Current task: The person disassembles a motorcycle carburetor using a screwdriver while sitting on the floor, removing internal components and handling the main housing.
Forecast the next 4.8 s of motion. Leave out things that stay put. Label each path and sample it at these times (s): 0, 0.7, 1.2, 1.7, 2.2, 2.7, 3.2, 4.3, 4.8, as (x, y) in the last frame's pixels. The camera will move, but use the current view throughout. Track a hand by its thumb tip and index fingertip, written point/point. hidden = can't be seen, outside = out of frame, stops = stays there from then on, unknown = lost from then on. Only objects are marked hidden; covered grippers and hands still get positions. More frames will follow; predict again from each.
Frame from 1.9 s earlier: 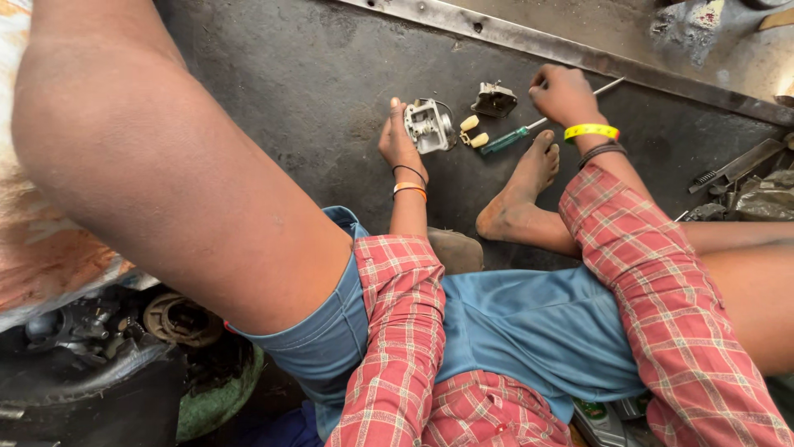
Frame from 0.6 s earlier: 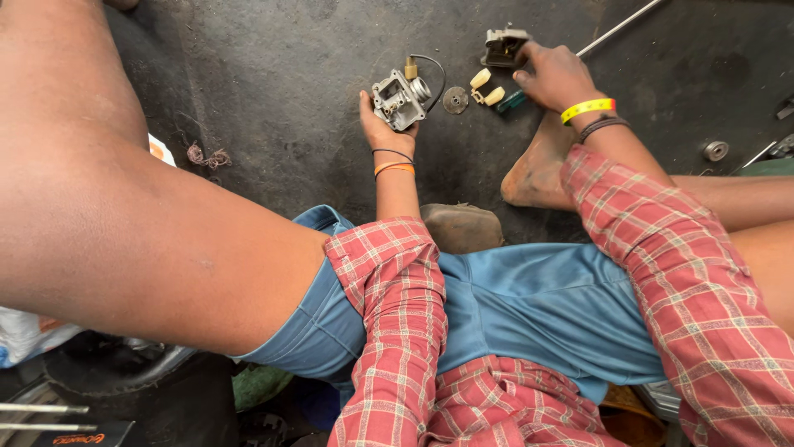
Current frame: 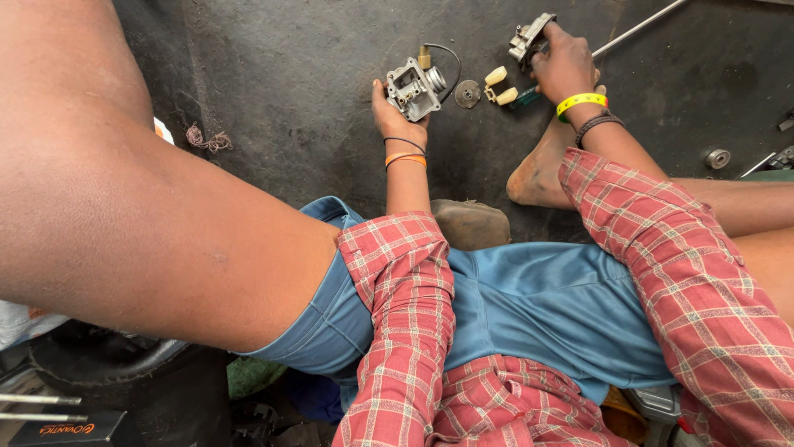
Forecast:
silver carburetor body: (414, 89) (415, 88) (421, 81) (418, 80) (418, 80) (417, 81) (436, 77) (478, 91) (517, 196)
thin brass jet tube: hidden hidden hidden hidden hidden hidden (614, 17) (632, 45) (624, 160)
left hand: (374, 83)/(390, 77) (373, 82)/(390, 79) (371, 81)/(396, 78) (370, 81)/(393, 77) (371, 79)/(394, 75) (369, 81)/(392, 79) (382, 48)/(413, 52) (397, 58)/(496, 8) (447, 176)/(574, 63)
right hand: (538, 55)/(537, 43) (541, 52)/(542, 32) (544, 57)/(550, 48) (545, 54)/(543, 43) (538, 51)/(541, 38) (547, 46)/(554, 41) (632, 21)/(622, 13) (693, 84)/(654, 52) (676, 144)/(660, 125)

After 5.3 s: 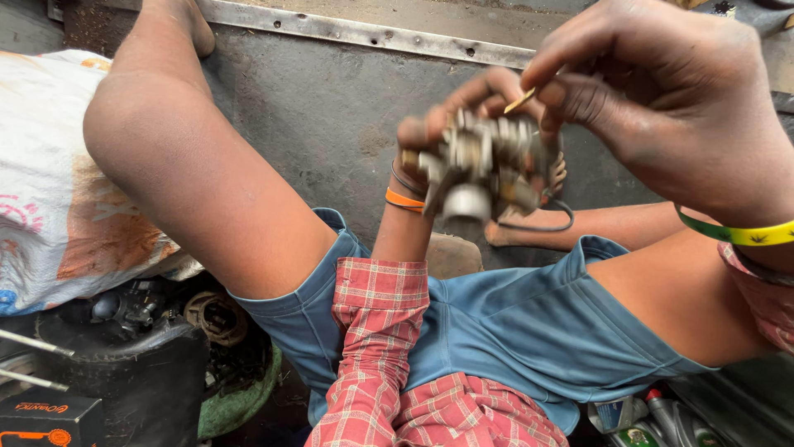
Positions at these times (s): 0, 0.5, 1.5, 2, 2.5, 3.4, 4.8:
silver carburetor body: (478, 164) (466, 63) (462, 54) (466, 55) (471, 60) (463, 52) (478, 94)
thin brass jet tube: (520, 101) (507, 75) (492, 122) (510, 62) (490, 63) (488, 72) hidden
left hand: (429, 137)/(522, 107) (424, 49)/(482, 29) (420, 45)/(477, 33) (423, 44)/(474, 36) (435, 43)/(481, 35) (446, 42)/(426, 43) (471, 68)/(464, 63)
right hand: (553, 87)/(539, 79) (530, 62)/(527, 42) (500, 111)/(476, 46) (522, 59)/(514, 31) (512, 57)/(504, 24) (511, 72)/(515, 21) (518, 92)/(507, 69)

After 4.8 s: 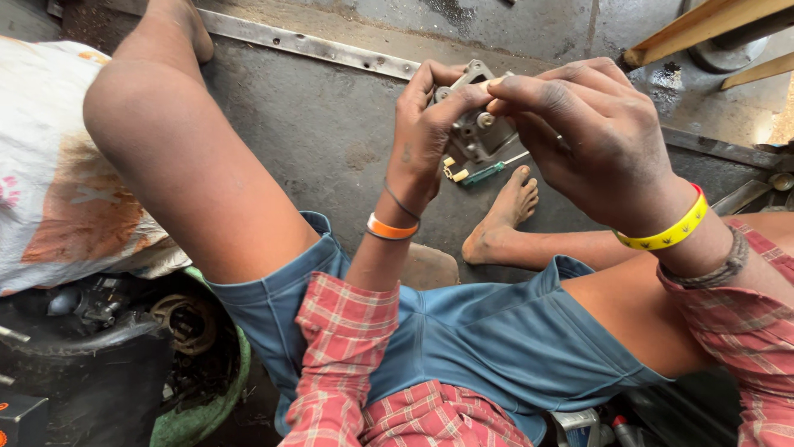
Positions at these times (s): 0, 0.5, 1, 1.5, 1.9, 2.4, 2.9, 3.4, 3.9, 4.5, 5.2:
silver carburetor body: (478, 115) (491, 114) (484, 87) (480, 93) (480, 103) (477, 101) (471, 111) (467, 120) (452, 124) (454, 131) (459, 133)
thin brass jet tube: hidden (514, 90) (499, 52) (494, 60) (490, 65) (486, 67) (479, 74) (484, 85) (465, 89) (467, 103) (471, 104)
left hand: (473, 91)/(467, 86) (504, 55)/(495, 69) (487, 26)/(483, 47) (480, 34)/(478, 53) (477, 44)/(477, 63) (476, 39)/(478, 61) (467, 49)/(471, 70) (470, 55)/(472, 78) (452, 64)/(461, 81) (456, 76)/(458, 94) (462, 81)/(461, 99)
right hand: (517, 114)/(510, 91) (541, 91)/(545, 50) (518, 59)/(509, 34) (513, 70)/(509, 46) (511, 78)/(498, 53) (505, 82)/(491, 49) (500, 90)/(491, 65) (502, 103)/(487, 79) (489, 110)/(481, 87) (483, 117)/(477, 99) (483, 121)/(479, 99)

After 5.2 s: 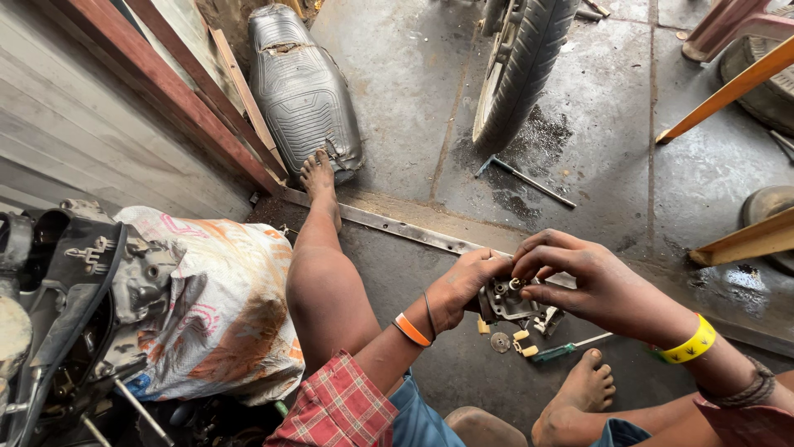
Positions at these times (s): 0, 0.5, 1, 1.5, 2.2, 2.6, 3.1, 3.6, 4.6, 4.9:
left hand: (513, 260)/(513, 269) (515, 263)/(517, 272) (509, 262)/(511, 269) (509, 263)/(512, 272) (511, 267)/(511, 269) (508, 265)/(511, 270) (507, 255)/(514, 267) (503, 248)/(515, 261) stops

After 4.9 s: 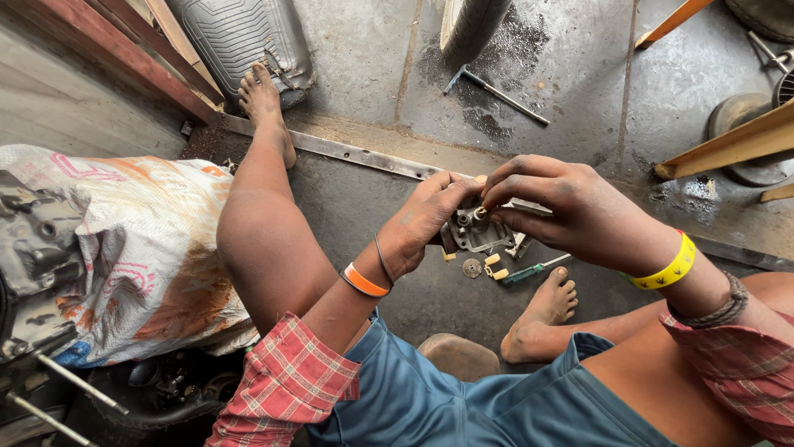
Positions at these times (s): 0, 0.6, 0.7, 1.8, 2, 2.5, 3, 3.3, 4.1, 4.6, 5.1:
silver carburetor body: (478, 226) (477, 227) (479, 228) (478, 231) (478, 231) (477, 230) (478, 230) (476, 230) (473, 236) (471, 242) (481, 248)
thin brass jet tube: (480, 212) (481, 213) (482, 215) (482, 221) (482, 219) (484, 218) (481, 217) (479, 219) (480, 226) (485, 231) (489, 235)
left hand: (475, 178)/(480, 191) (478, 174)/(481, 195) (478, 175)/(480, 197) (480, 178)/(479, 196) (481, 177)/(479, 197) (480, 177)/(479, 197) (478, 178)/(477, 197) (477, 178)/(477, 197) (475, 185)/(476, 203) (476, 194)/(476, 209) (480, 181)/(495, 225)
right hand: (499, 225)/(488, 208) (497, 228)/(488, 209) (499, 227)/(484, 208) (499, 232)/(493, 217) (499, 232)/(492, 214) (498, 231)/(497, 213) (497, 231)/(490, 214) (495, 231)/(492, 214) (495, 239)/(489, 223) (493, 244)/(491, 226) (502, 244)/(496, 229)

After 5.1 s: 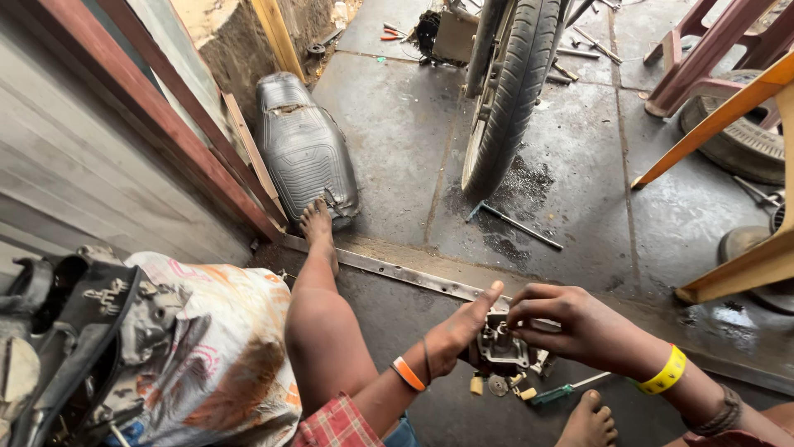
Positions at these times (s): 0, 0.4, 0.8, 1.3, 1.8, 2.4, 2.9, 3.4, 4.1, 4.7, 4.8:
right hand: (516, 337)/(510, 323) (523, 342)/(522, 325) (524, 335)/(518, 321) (520, 337)/(514, 322) (511, 336)/(506, 321) (520, 344)/(516, 327) (521, 348)/(512, 328) (518, 346)/(513, 327) (518, 351)/(511, 331) (518, 357)/(524, 341) (516, 353)/(522, 338)

